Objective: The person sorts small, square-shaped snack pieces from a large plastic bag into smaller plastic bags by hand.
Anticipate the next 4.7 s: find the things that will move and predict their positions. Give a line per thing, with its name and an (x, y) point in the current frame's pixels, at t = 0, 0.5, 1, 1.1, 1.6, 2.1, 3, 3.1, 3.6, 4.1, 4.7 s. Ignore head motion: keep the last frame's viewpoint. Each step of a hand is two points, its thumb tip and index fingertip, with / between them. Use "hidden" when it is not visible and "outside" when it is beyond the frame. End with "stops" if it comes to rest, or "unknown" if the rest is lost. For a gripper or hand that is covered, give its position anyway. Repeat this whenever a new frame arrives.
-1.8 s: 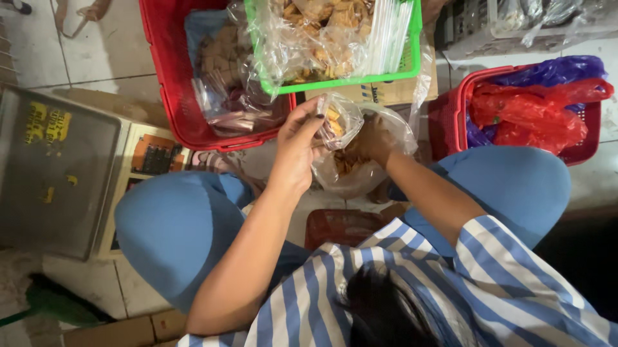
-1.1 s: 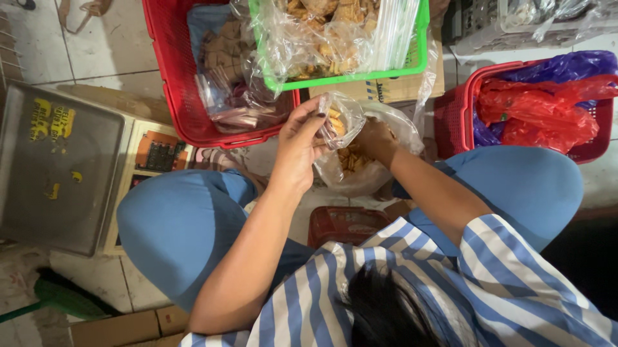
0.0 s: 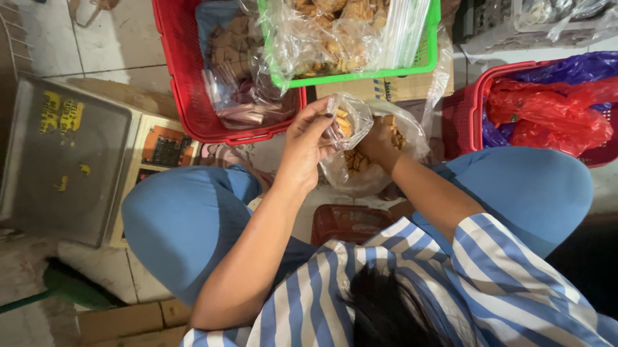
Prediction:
small clear bag filled with square crackers: (347, 122) (345, 123) (349, 125) (350, 127) (350, 145) (353, 143) (358, 135) (354, 136) (349, 136) (346, 133) (343, 131)
handful of square crackers: hidden hidden hidden (379, 136) (404, 137) (400, 139) hidden hidden hidden hidden hidden
left hand: (327, 118)/(332, 103) (327, 117)/(332, 103) (332, 119)/(336, 103) (334, 120)/(339, 104) (380, 140)/(384, 121) (385, 140)/(389, 123) (344, 127)/(349, 112) (341, 128)/(345, 112) (335, 131)/(339, 116) (331, 127)/(336, 112) (329, 122)/(334, 109)
right hand: (349, 135)/(349, 118) (353, 136)/(351, 120) (357, 140)/(353, 129) (361, 144)/(356, 135) (394, 136)/(386, 131) (404, 121)/(393, 120) (386, 126)/(384, 122) (372, 139)/(370, 124) (348, 147)/(351, 122) (346, 151)/(354, 121) (359, 168)/(350, 130)

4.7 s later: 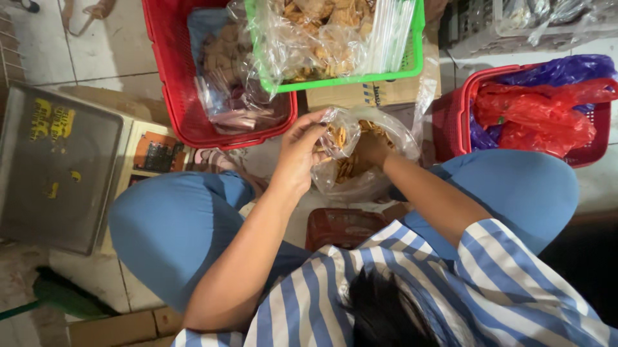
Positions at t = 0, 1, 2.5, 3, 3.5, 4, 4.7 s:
small clear bag filled with square crackers: (337, 135) (338, 136) (346, 155) (346, 148) (362, 150) (361, 156) (392, 162)
handful of square crackers: hidden hidden (400, 160) (396, 141) (381, 138) hidden hidden
left hand: (323, 126)/(328, 114) (325, 126)/(329, 114) (382, 145)/(390, 131) (380, 144)/(382, 119) (362, 140)/(365, 113) (356, 139)/(366, 119) (402, 168)/(401, 133)
right hand: (355, 171)/(346, 135) (350, 155)/(345, 136) (393, 149)/(380, 135) (396, 134)/(383, 125) (395, 142)/(390, 133) (370, 152)/(366, 132) (411, 147)/(412, 140)

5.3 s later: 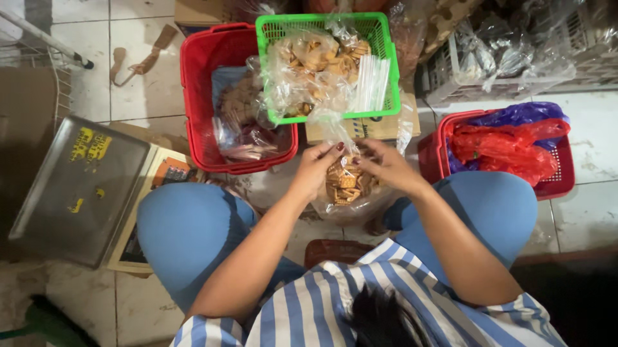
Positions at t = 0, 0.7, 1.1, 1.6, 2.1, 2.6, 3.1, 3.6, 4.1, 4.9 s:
small clear bag filled with square crackers: (343, 178) (329, 226) (328, 214) (324, 206) (323, 204) (322, 204) (323, 206) (325, 200) (344, 163) (295, 46)
left hand: (338, 149)/(344, 150) (332, 174)/(328, 177) (331, 181)/(326, 182) (329, 183)/(326, 182) (330, 182)/(322, 179) (324, 178)/(322, 171) (326, 188)/(325, 185) (314, 188)/(317, 184) (341, 151)/(347, 139) (292, 105)/(284, 92)
right hand: (357, 162)/(354, 143) (328, 199)/(322, 192) (335, 186)/(324, 186) (338, 180)/(328, 182) (333, 188)/(325, 185) (336, 187)/(329, 183) (341, 184)/(329, 185) (354, 176)/(352, 164) (395, 140)/(389, 140) (318, 94)/(312, 81)

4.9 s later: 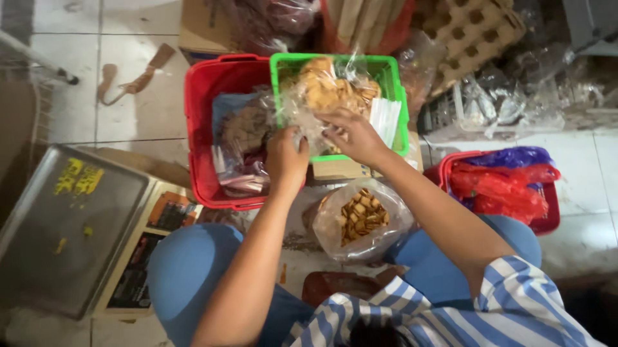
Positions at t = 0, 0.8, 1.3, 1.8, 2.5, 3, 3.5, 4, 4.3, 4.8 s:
small clear bag filled with square crackers: (319, 93) (336, 82) stops
small thin clear plastic bag: hidden (374, 110) (359, 131) (357, 122) (348, 130) (346, 119) (350, 131) (352, 124) (355, 122) (348, 132)
left hand: (305, 139)/(297, 127) (335, 146)/(335, 123) (358, 139)/(347, 128) (348, 136)/(347, 131) (344, 135)/(351, 134) (313, 125)/(317, 121) (291, 117)/(292, 115) (276, 113)/(276, 113) (279, 115)/(278, 121) (326, 139)/(319, 136)
right hand: (331, 131)/(326, 118) (373, 126)/(378, 114) (374, 143)/(374, 142) (403, 120)/(408, 119) (386, 123)/(384, 103) (416, 122)/(414, 118) (432, 132)/(425, 125) (443, 121)/(441, 118) (438, 113)/(439, 117) (400, 130)/(400, 132)

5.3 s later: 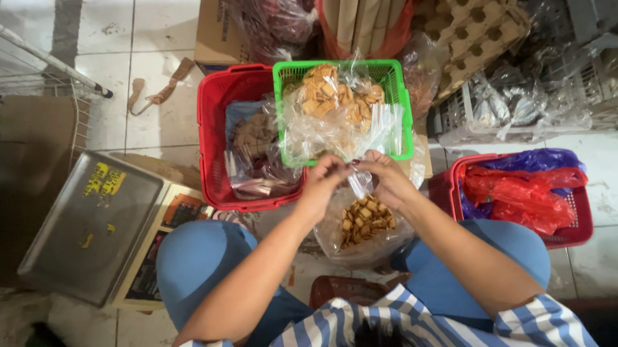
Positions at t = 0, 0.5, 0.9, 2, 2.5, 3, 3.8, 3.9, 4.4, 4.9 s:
small thin clear plastic bag: (355, 175) (347, 171) (340, 171) (336, 169) (346, 164) (349, 170) (290, 200) (293, 203) (299, 205) (297, 206)
left hand: (346, 168)/(344, 167) (341, 175)/(333, 161) (331, 167)/(330, 160) (319, 158)/(321, 155) (342, 175)/(338, 164) (345, 178)/(345, 165) (326, 223)/(298, 197) (328, 224)/(302, 202) (318, 218)/(308, 212) (321, 223)/(307, 214)
right hand: (359, 164)/(366, 163) (358, 166)/(357, 168) (351, 177)/(352, 169) (343, 171)/(343, 163) (358, 165)/(352, 152) (359, 169)/(358, 157) (346, 237)/(334, 213) (344, 240)/(334, 220) (337, 251)/(327, 219) (339, 242)/(334, 230)

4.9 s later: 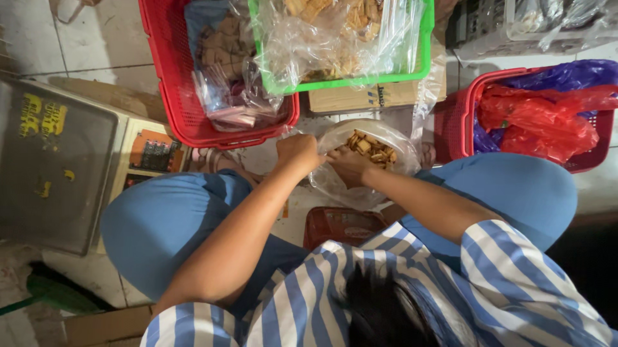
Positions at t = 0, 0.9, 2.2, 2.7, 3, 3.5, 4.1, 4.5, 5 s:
small thin clear plastic bag: (298, 141) (295, 137) (325, 138) (347, 143) (350, 143) (354, 142) (350, 137) (342, 144) (325, 124)
handful of square crackers: hidden hidden (357, 140) (372, 150) (364, 140) (367, 144) (361, 136) (342, 140) hidden
left hand: (325, 160)/(310, 150) (319, 158)/(306, 151) (335, 154)/(329, 132) (351, 135)/(348, 131) (360, 145)/(355, 136) (348, 147)/(357, 130) (347, 145)/(344, 130) (332, 130)/(331, 125) (318, 115)/(313, 109)
right hand: (344, 177)/(339, 164) (343, 164)/(337, 139) (355, 159)/(351, 140) (366, 167)/(365, 152) (357, 158)/(353, 147) (363, 146)/(354, 134) (358, 148)/(351, 131) (362, 142)/(351, 129) (349, 164)/(341, 140)

